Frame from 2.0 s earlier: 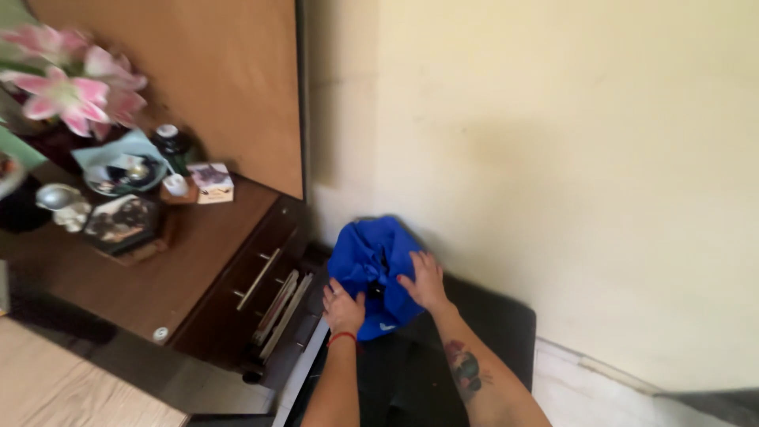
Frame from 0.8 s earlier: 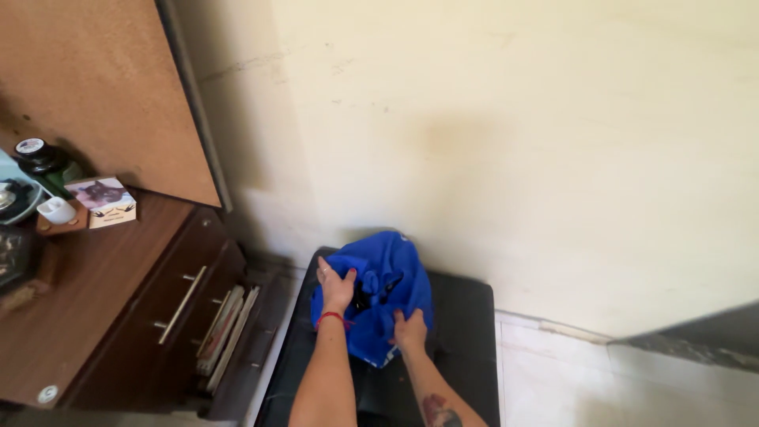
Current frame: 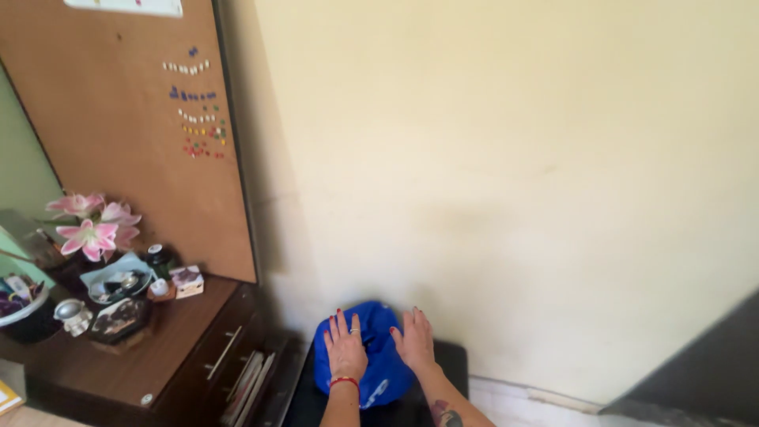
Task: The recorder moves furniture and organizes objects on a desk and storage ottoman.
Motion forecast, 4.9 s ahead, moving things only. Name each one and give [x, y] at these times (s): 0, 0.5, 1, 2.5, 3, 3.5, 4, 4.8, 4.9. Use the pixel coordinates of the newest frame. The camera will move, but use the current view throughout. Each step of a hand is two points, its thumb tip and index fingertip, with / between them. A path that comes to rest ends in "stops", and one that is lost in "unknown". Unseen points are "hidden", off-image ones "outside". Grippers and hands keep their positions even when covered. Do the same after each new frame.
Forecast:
left hand: [360, 349]/[352, 314] outside/[434, 378] outside outside outside outside outside outside [458, 416]/[442, 425]
right hand: [394, 329]/[405, 310] [497, 422]/[516, 398] outside outside outside outside outside [538, 417]/[540, 397] [524, 399]/[524, 381]

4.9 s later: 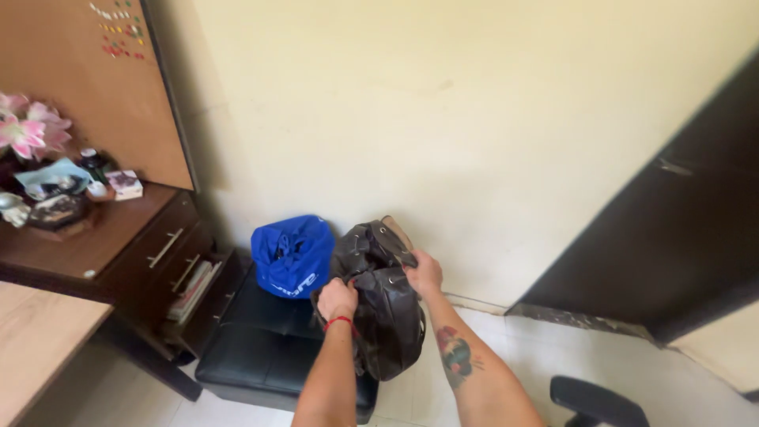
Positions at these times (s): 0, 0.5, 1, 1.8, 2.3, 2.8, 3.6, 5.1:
brown leather backpack: [379, 297] [384, 248] [382, 254] [380, 264] [380, 266] [374, 253] [399, 266] [399, 266]
left hand: [353, 279]/[343, 288] [363, 244]/[355, 246] [363, 260]/[366, 258] [362, 268]/[362, 263] [358, 271]/[355, 264] [358, 292]/[358, 273] [293, 300]/[285, 261] outside
right hand: [406, 267]/[409, 256] [404, 246]/[410, 237] [390, 283]/[390, 266] [401, 286]/[403, 289] [423, 281]/[421, 281] [361, 279]/[352, 267] [327, 275]/[322, 256] outside

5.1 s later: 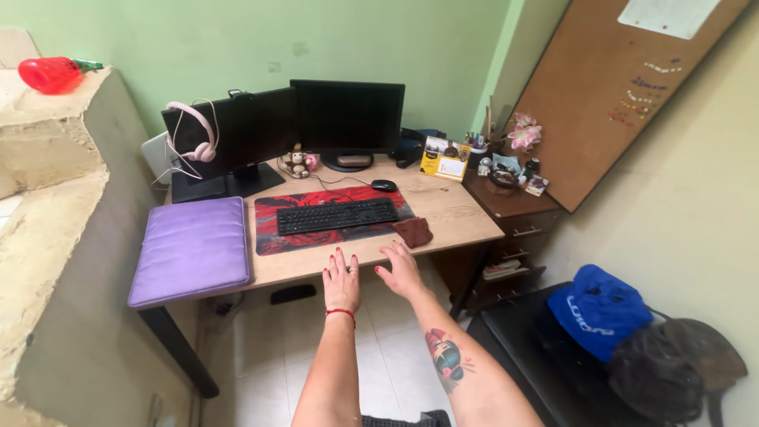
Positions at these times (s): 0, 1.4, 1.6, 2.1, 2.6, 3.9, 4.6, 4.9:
brown cleaning cloth: [413, 231] [413, 231] [393, 226] [391, 219] [379, 214] [398, 207] [378, 201] [353, 176]
left hand: [351, 284]/[352, 254] [370, 235]/[357, 218] [359, 236]/[341, 220] [351, 230]/[334, 216] [348, 229]/[331, 215] [344, 232]/[329, 219] [346, 233]/[331, 228] [352, 188]/[349, 193]
right hand: [376, 269]/[382, 248] [393, 232]/[404, 219] [375, 237]/[384, 223] [373, 230]/[377, 216] [369, 221]/[365, 223] [383, 220]/[388, 208] [384, 197]/[382, 196] [373, 167]/[355, 170]

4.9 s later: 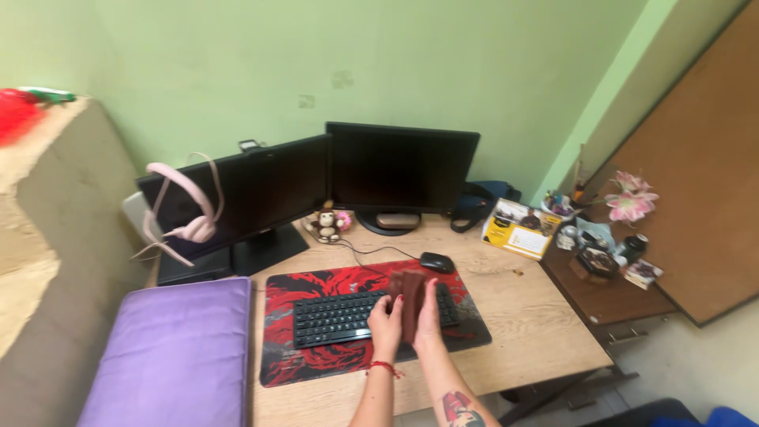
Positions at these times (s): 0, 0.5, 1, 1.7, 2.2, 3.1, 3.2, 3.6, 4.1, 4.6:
brown cleaning cloth: [408, 301] [409, 275] [429, 263] [436, 266] [461, 299] [442, 258] [444, 248] [422, 260] [348, 196] [335, 159]
left hand: [400, 298]/[394, 299] [391, 246]/[394, 241] [413, 233]/[415, 232] [408, 251]/[398, 249] [446, 258]/[433, 250] [420, 225]/[405, 212] [433, 224]/[415, 206] [397, 210]/[386, 201] [328, 187]/[334, 183] [277, 149]/[272, 145]
right hand: [434, 281]/[407, 277] [424, 261]/[415, 252] [425, 258]/[417, 247] [445, 231]/[438, 226] [446, 230]/[440, 224] [446, 209]/[438, 205] [446, 209]/[429, 203] [406, 224]/[396, 210] [359, 175]/[372, 159] [333, 151]/[340, 134]

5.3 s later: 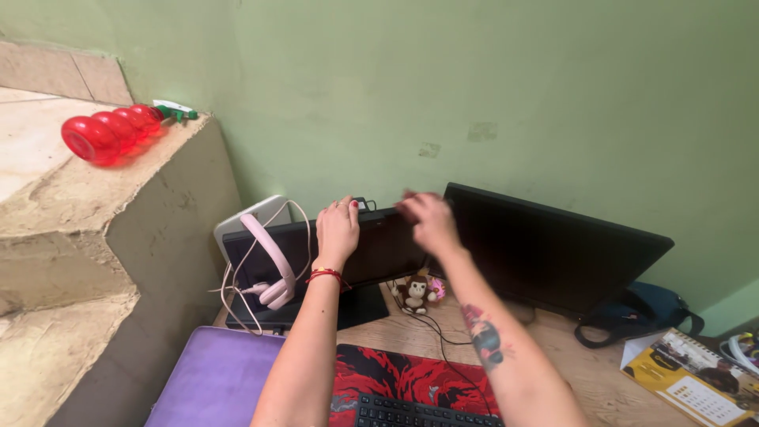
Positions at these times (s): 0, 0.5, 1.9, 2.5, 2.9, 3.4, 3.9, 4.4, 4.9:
brown cleaning cloth: [412, 208] [419, 201] [411, 205] [397, 201] [390, 203] [386, 212] [385, 206] [392, 219] [404, 229]
black webcam: [366, 213] [361, 213] [364, 212] [366, 213] [364, 212] [362, 198] [364, 177] [368, 180] [361, 192]
left hand: [353, 201]/[351, 198] [367, 232]/[348, 193] [358, 239]/[355, 194] [348, 227]/[356, 198] [350, 226]/[354, 197] [352, 206]/[352, 177] [356, 186]/[351, 165] [356, 187]/[352, 177] [357, 197]/[349, 187]
right hand: [423, 220]/[408, 200] [432, 210]/[419, 193] [426, 215]/[406, 196] [386, 234]/[379, 210] [379, 224]/[377, 206] [375, 206]/[373, 192] [382, 185]/[376, 168] [389, 200]/[384, 184] [412, 204]/[414, 198]

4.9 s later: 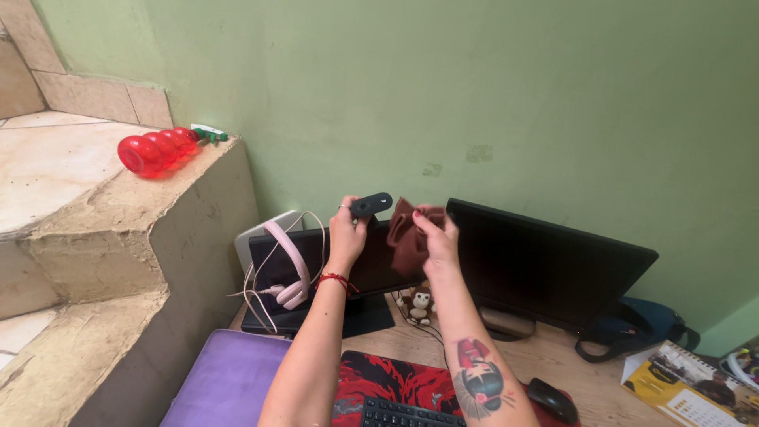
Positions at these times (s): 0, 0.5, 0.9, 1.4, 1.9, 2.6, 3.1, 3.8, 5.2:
brown cleaning cloth: [410, 238] [397, 215] [389, 215] [392, 220] [383, 229] [410, 222] [406, 239] [403, 239] [356, 229]
black webcam: [371, 205] [376, 212] [373, 214] [376, 218] [374, 225] [378, 220] [386, 229] [384, 230] [341, 196]
left hand: [368, 210]/[360, 201] [371, 217]/[370, 207] [370, 219]/[369, 210] [372, 222]/[372, 213] [374, 229]/[373, 213] [373, 223]/[369, 214] [373, 235]/[380, 219] [365, 234]/[374, 215] [332, 205]/[333, 193]
right hand: [417, 215]/[419, 210] [392, 225]/[391, 205] [386, 231]/[383, 220] [391, 230]/[387, 218] [384, 237]/[378, 222] [402, 241]/[398, 220] [393, 245]/[394, 216] [392, 245]/[394, 216] [353, 243]/[348, 224]

